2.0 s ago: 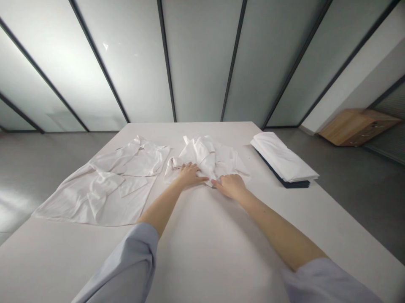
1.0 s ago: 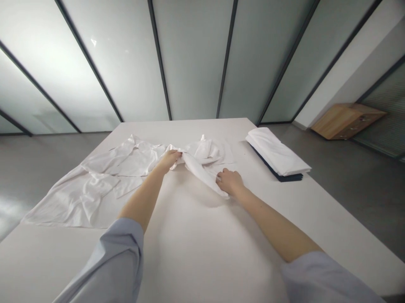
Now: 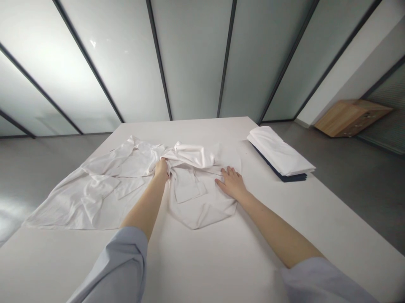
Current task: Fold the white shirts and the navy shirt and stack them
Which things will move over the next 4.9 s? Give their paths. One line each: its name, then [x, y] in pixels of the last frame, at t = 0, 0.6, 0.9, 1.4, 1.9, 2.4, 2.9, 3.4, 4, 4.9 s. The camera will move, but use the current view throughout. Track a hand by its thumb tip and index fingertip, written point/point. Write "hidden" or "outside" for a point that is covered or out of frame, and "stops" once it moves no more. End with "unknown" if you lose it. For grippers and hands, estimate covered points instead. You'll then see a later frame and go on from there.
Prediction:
white button-up shirt: [202, 183] [203, 185] [204, 190] [205, 188] [209, 184] [206, 181] [204, 182] [202, 183] [205, 185] [211, 186]
left hand: [168, 157]/[170, 158] [169, 160]/[166, 162] [190, 171]/[185, 170] [189, 179]/[193, 170] [182, 174]/[188, 171] [175, 169]/[178, 165] [179, 165]/[175, 153] [153, 158]/[149, 157] [172, 163]/[174, 159] [179, 168]/[179, 160]
right hand: [217, 180]/[223, 170] [227, 175]/[230, 174] [222, 192]/[228, 197] [218, 174]/[218, 166] [237, 157]/[236, 164] [242, 156]/[239, 158] [223, 166]/[227, 156] [242, 160]/[243, 159] [225, 164]/[222, 150] [263, 141]/[263, 140]

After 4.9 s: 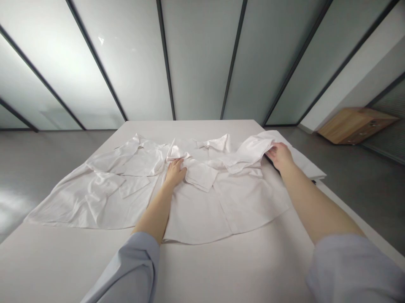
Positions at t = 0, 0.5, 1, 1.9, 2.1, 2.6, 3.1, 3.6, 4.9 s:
white button-up shirt: [216, 189] [216, 188] [215, 194] [212, 194] stops
left hand: [184, 168]/[184, 160] [184, 169]/[185, 170] [192, 177]/[190, 163] [196, 165]/[194, 160] [194, 162]/[191, 158] [197, 165]/[192, 158] [197, 168]/[193, 161] [197, 168]/[193, 161] [205, 189]/[202, 173]
right hand: [272, 145]/[271, 144] [245, 177]/[241, 171] [236, 172]/[236, 168] [223, 168]/[227, 160] [226, 165]/[231, 156] [225, 164]/[229, 167] [213, 142]/[216, 140] [213, 142]/[214, 137] [230, 175]/[228, 169]

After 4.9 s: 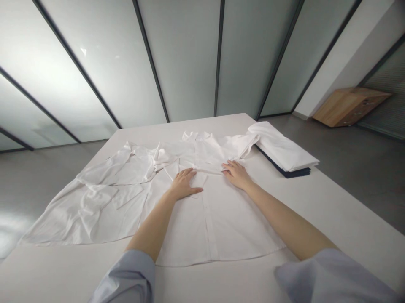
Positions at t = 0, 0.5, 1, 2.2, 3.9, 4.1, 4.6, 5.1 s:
left hand: [200, 189]/[196, 173] [174, 164]/[177, 167] unknown
right hand: [224, 172]/[222, 166] [224, 171]/[222, 166] [226, 169]/[221, 166] [189, 154]/[183, 157] [225, 141]/[228, 146] [226, 140]/[228, 142] [231, 148]/[236, 145] [225, 173]/[224, 165]

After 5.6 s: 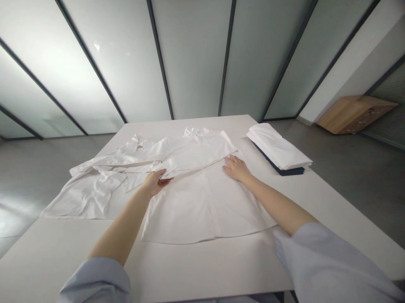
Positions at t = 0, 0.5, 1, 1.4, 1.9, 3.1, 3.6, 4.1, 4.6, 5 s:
left hand: [167, 170]/[166, 167] [171, 198]/[167, 205] [193, 173]/[191, 164] [199, 174]/[193, 163] [200, 179]/[193, 166] [194, 179]/[188, 167] [187, 173]/[185, 168] [143, 161]/[143, 159] [129, 142]/[125, 140] [203, 175]/[203, 170]
right hand: [224, 167]/[226, 159] [231, 159]/[233, 151] [218, 166]/[219, 160] [217, 150]/[220, 144] [215, 140]/[221, 136] [217, 162]/[221, 155] [218, 162]/[221, 156] [220, 161]/[222, 157] [220, 162]/[221, 157] [224, 158]/[222, 155]

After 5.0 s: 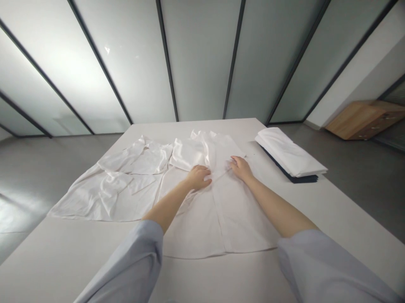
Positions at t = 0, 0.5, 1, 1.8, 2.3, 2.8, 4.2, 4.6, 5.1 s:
left hand: [209, 180]/[210, 175] [205, 177]/[211, 171] [206, 178]/[210, 167] [199, 174]/[202, 170] [195, 175]/[199, 166] [193, 174]/[191, 163] [192, 155]/[185, 148] [192, 151]/[184, 146] [199, 170]/[190, 161]
right hand: [231, 163]/[229, 159] [207, 149]/[217, 144] [221, 142]/[220, 142] [258, 170]/[257, 170] [266, 179]/[265, 179] [231, 177]/[231, 168] unknown

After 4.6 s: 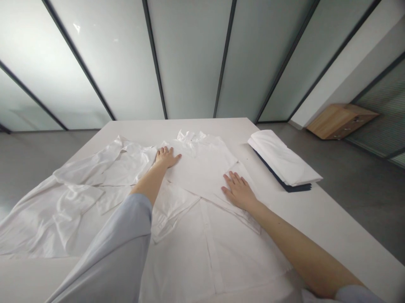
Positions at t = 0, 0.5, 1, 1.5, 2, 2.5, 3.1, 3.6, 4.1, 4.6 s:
white button-up shirt: [202, 204] [201, 202] [200, 213] [200, 209] [199, 212] [200, 213] [199, 212] [200, 211] [201, 214] [200, 206]
left hand: [180, 155]/[171, 149] [187, 179]/[177, 167] [185, 191]/[178, 176] [179, 152]/[175, 147] [185, 149]/[183, 149] [181, 143]/[181, 150] [195, 157]/[188, 149] [192, 158]/[179, 150] [183, 182]/[177, 170] [184, 173]/[176, 162]
right hand: [223, 188]/[224, 177] [218, 176]/[220, 165] [221, 189]/[224, 179] [211, 148]/[211, 147] [205, 147]/[207, 148] [212, 142]/[209, 148] [196, 154]/[198, 147] [197, 153]/[207, 149] [214, 177]/[217, 166] [211, 175]/[216, 164]

